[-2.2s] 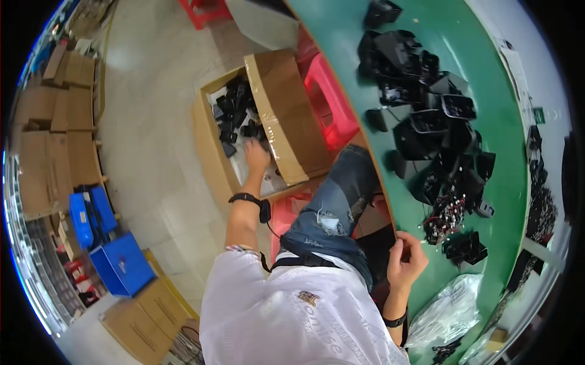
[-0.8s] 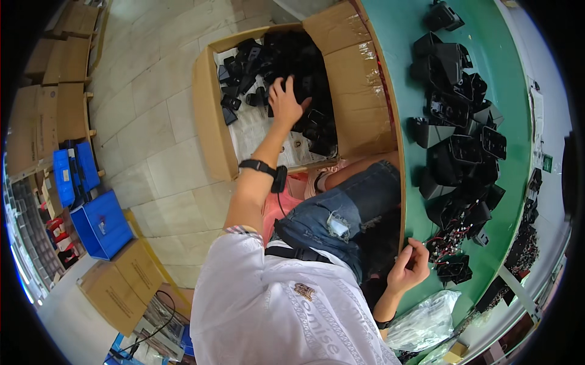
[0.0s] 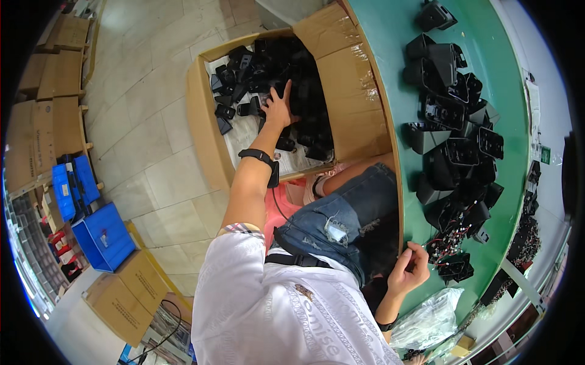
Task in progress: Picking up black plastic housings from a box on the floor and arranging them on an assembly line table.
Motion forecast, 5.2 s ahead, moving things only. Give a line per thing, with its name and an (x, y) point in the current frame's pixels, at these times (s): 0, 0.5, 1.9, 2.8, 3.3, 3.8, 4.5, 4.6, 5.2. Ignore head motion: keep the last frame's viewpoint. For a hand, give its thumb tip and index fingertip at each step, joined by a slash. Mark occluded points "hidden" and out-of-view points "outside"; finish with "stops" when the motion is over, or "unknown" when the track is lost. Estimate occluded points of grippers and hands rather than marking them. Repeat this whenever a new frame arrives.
bunch of black plastic housings: hidden (280, 109) (280, 94) (265, 118) (251, 91) (436, 89) (489, 269) (488, 267) (472, 261)
left hand: (296, 121)/(286, 81) (292, 132)/(284, 101) (293, 97)/(287, 93) (264, 117)/(259, 120) (241, 97)/(240, 89) (449, 97)/(445, 55) (479, 271)/(486, 263) (478, 270)/(484, 263) (469, 265)/(472, 255)
right hand: (412, 248)/(411, 244) (411, 248)/(411, 245) (411, 248)/(411, 244) (406, 242)/(408, 237) (405, 242)/(408, 237) (401, 244)/(403, 240) (400, 247)/(402, 241) stops

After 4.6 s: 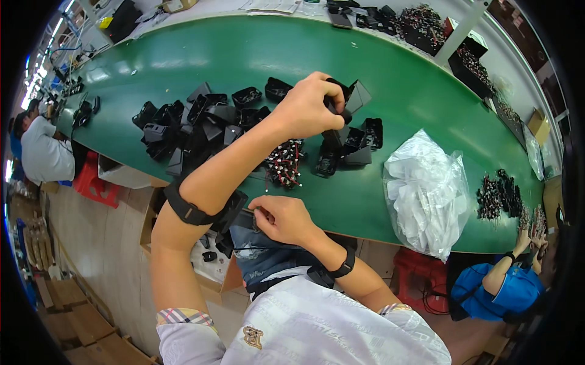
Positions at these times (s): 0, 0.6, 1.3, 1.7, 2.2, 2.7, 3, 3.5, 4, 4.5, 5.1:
bunch of black plastic housings: (342, 104) (340, 124) (335, 130) stops
left hand: (337, 121)/(333, 110) (339, 131)/(331, 124) (337, 120)/(329, 110) (339, 122)/(333, 106) (268, 164)/(272, 138) (215, 250)/(202, 253) (222, 234)/(203, 233) (230, 233)/(215, 229) (232, 233)/(221, 228) (230, 237)/(221, 232) (228, 237)/(223, 235)

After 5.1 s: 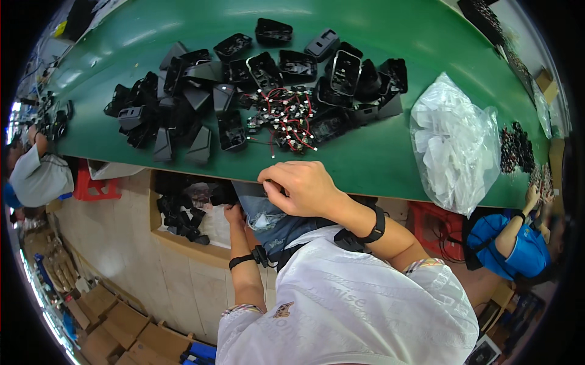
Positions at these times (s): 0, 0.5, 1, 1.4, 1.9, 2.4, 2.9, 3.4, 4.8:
bunch of black plastic housings: (225, 196) (229, 190) (253, 175) (236, 190) (236, 187) (241, 182) (241, 181) (238, 184) (205, 211)
left hand: (237, 200)/(232, 198) (245, 195)/(235, 194) (258, 175)/(239, 188) (254, 185)/(234, 197) (253, 182)/(229, 192) (256, 177)/(233, 185) (254, 176)/(234, 186) (253, 181)/(236, 187) (206, 208)/(202, 206)
right hand: (269, 185)/(266, 182) (277, 179)/(272, 177) (286, 173)/(282, 169) (283, 172)/(279, 169) (283, 174)/(278, 171) (282, 174)/(278, 171) (281, 174)/(278, 171) (282, 174)/(278, 173) (277, 181)/(273, 179)

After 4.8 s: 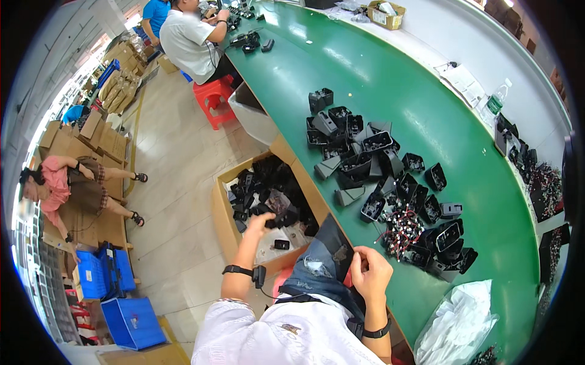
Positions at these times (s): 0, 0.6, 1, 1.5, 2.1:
bunch of black plastic housings: (270, 215) (290, 101) (327, 99) (360, 108) (345, 102)
left hand: (274, 215)/(271, 211) (308, 111)/(302, 97) (350, 119)/(339, 89) (368, 129)/(356, 98) (342, 111)/(337, 96)
right hand: (359, 254)/(359, 251) (358, 253)/(358, 249) (356, 251)/(357, 246) (363, 251)/(362, 246) (344, 243)/(346, 240)

